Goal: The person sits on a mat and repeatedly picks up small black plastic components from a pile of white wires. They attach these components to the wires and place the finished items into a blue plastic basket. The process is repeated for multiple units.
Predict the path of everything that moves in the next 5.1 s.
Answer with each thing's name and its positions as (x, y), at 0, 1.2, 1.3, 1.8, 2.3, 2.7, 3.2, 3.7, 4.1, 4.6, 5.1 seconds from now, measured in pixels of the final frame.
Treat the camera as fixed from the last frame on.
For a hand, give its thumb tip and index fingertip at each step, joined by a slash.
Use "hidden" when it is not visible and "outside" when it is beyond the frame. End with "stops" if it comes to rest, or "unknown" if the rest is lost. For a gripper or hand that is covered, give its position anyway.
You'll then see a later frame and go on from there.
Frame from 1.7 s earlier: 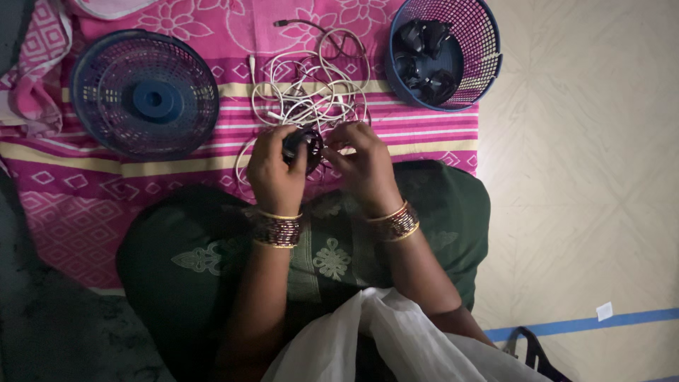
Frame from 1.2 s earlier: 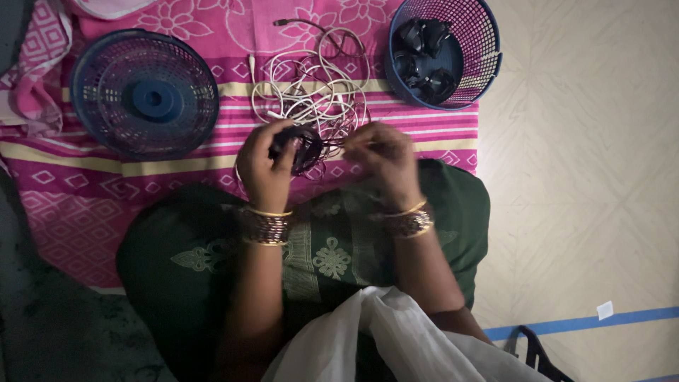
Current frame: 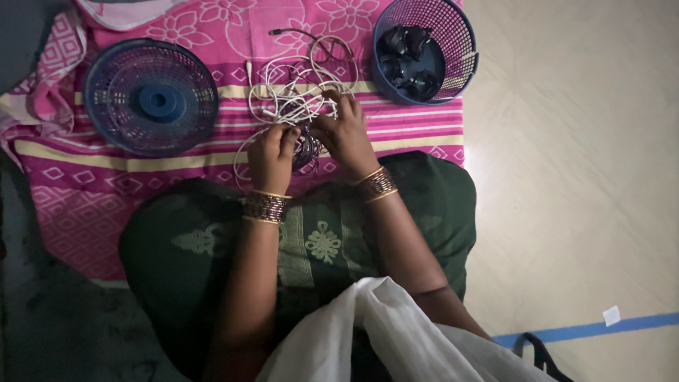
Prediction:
coiled black cable: (304, 146) (311, 140) (312, 138) (309, 141) (317, 143) (322, 145) (320, 149) (325, 151) (327, 148) (328, 149) (326, 156)
left hand: (298, 127)/(292, 130) (312, 150)/(305, 125) (312, 149)/(302, 121) (318, 149)/(302, 117) (321, 153)/(312, 120) (325, 161)/(322, 121) (323, 156)/(317, 124) (322, 163)/(322, 133) (322, 158)/(311, 129) (330, 163)/(325, 148) (330, 163)/(324, 145)
right hand: (315, 134)/(316, 124) (320, 138)/(317, 130) (325, 130)/(323, 120) (330, 135)/(323, 123) (342, 134)/(331, 124) (342, 136)/(330, 124) (339, 135)/(325, 128) (345, 141)/(333, 132) (345, 139)/(336, 135) (343, 140)/(333, 138) (330, 148)/(327, 144)

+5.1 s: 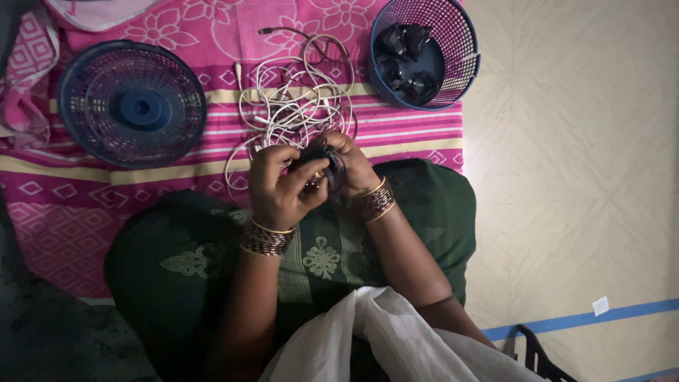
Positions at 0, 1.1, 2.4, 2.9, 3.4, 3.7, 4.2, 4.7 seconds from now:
coiled black cable: (321, 167) (301, 151) (282, 150) (277, 153) (281, 151) (287, 154) (288, 150) (280, 150)
left hand: (326, 177)/(319, 159) (321, 166)/(305, 138) (265, 150)/(267, 144) (262, 147)/(266, 142) (268, 144)/(271, 139) (278, 141)/(278, 153) (287, 144)/(283, 143) (277, 143)/(272, 146)
right hand: (324, 155)/(320, 151) (315, 146)/(310, 135) (287, 174)/(297, 130) (299, 167)/(291, 131) (284, 171)/(279, 148) (286, 165)/(289, 151) (301, 153)/(301, 140) (289, 173)/(287, 152)

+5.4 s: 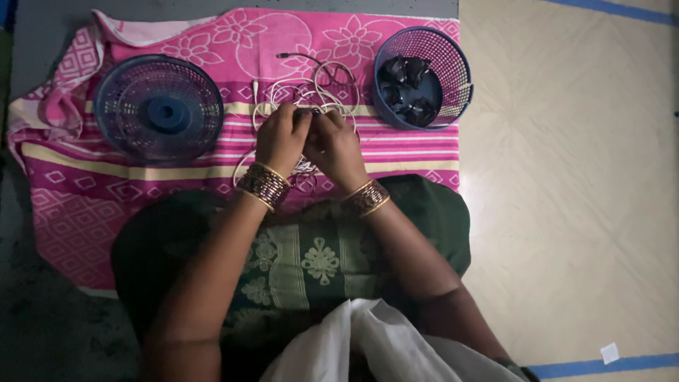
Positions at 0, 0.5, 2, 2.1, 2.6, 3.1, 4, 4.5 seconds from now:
coiled black cable: (304, 120) (295, 112) (431, 72) (433, 74) (436, 87) (426, 81) (431, 89) (430, 72)
left hand: (308, 114)/(296, 110) (304, 92)/(297, 108) (310, 98)/(309, 107) (313, 100)/(310, 109) (313, 106)/(313, 115) (317, 107)/(314, 116) (319, 108)/(316, 112) (280, 75)/(281, 80)
right hand: (308, 141)/(314, 131) (304, 130)/(308, 128) (447, 70)/(447, 67) (440, 73)/(447, 72) (448, 78)/(451, 82) (430, 80)/(427, 76) (436, 105)/(438, 103) (434, 76)/(438, 80)

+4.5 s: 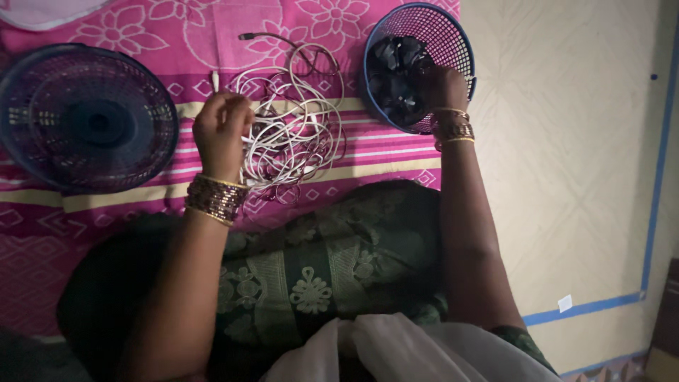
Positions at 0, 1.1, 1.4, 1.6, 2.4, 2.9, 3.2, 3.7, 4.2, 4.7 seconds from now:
thin dark earphones: (281, 149) (281, 149) (281, 161) (286, 163) (276, 161) (286, 146) (286, 137) (289, 143) (302, 143) (317, 145)
tangle of white cables: (284, 122) (284, 122) (284, 122) (282, 137) (284, 136) (287, 133) (282, 133) (280, 129) (277, 137) (277, 137)
left hand: (246, 100)/(248, 105) (267, 141)/(262, 140) (274, 167)/(271, 160) (289, 190)/(289, 185) (264, 154)/(251, 152) (280, 146)/(271, 145) (285, 144)/(277, 139) (285, 142)/(281, 131) (275, 155)/(272, 152) (304, 167)/(306, 154)
right hand: (425, 73)/(429, 77) (293, 166)/(280, 137) (297, 178)/(293, 173) (301, 169)/(299, 167) (300, 199)/(294, 184) (287, 157)/(290, 136) (288, 150)/(292, 133) (293, 148)/(293, 135) (333, 124)/(332, 125) (375, 128)/(368, 131)

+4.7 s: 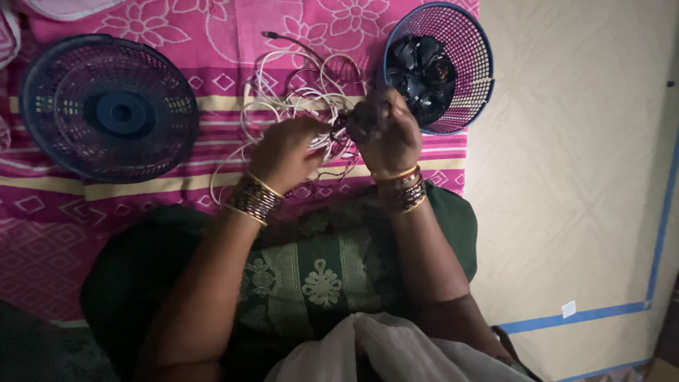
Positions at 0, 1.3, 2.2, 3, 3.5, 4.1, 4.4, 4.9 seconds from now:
thin dark earphones: (338, 125) (310, 110) (282, 105) (289, 99) (304, 102) (292, 98) (293, 120) (276, 162)
left hand: (324, 148)/(326, 134) (289, 107)/(292, 103) (268, 94)/(268, 92) (296, 108)/(284, 93) (297, 114)/(290, 98) (277, 99)/(276, 76) (259, 115)/(255, 103) (255, 162)/(240, 159)
right hand: (399, 110)/(392, 113) (343, 110)/(340, 101) (308, 133)/(306, 127) (307, 126)/(312, 116) (334, 110)/(333, 108) (333, 115)/(335, 105) (335, 134)/(332, 119) (342, 153)/(343, 142)

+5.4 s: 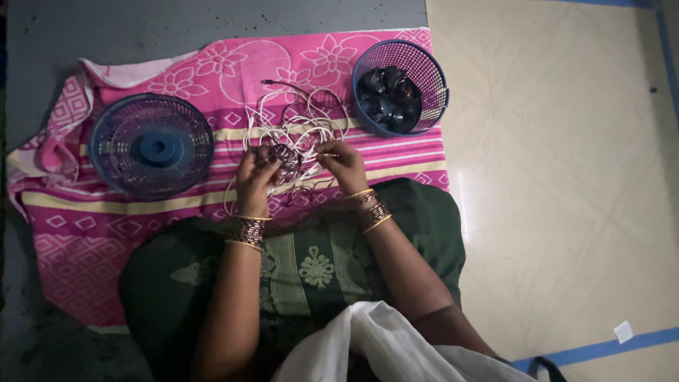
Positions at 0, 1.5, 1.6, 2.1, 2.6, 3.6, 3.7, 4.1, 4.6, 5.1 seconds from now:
thin dark earphones: (283, 160) (282, 156) (283, 155) (294, 161) (293, 160) (285, 159) (282, 157) (278, 162) (305, 175) (305, 177)
left hand: (277, 160)/(269, 154) (267, 156)/(268, 149) (270, 156)/(271, 149) (285, 159)/(287, 152) (292, 164)/(290, 155) (284, 161)/(283, 154) (278, 160)/(275, 150) (264, 156)/(258, 150) (297, 163)/(295, 153) (294, 168)/(293, 164)
right hand: (320, 159)/(319, 151) (309, 160)/(310, 156) (308, 163)/(308, 158) (309, 165)/(317, 159) (309, 164)/(311, 156) (296, 185)/(295, 175) (296, 190)/(297, 178) (304, 181)/(311, 176) (313, 162)/(320, 158) (316, 164)/(323, 161)

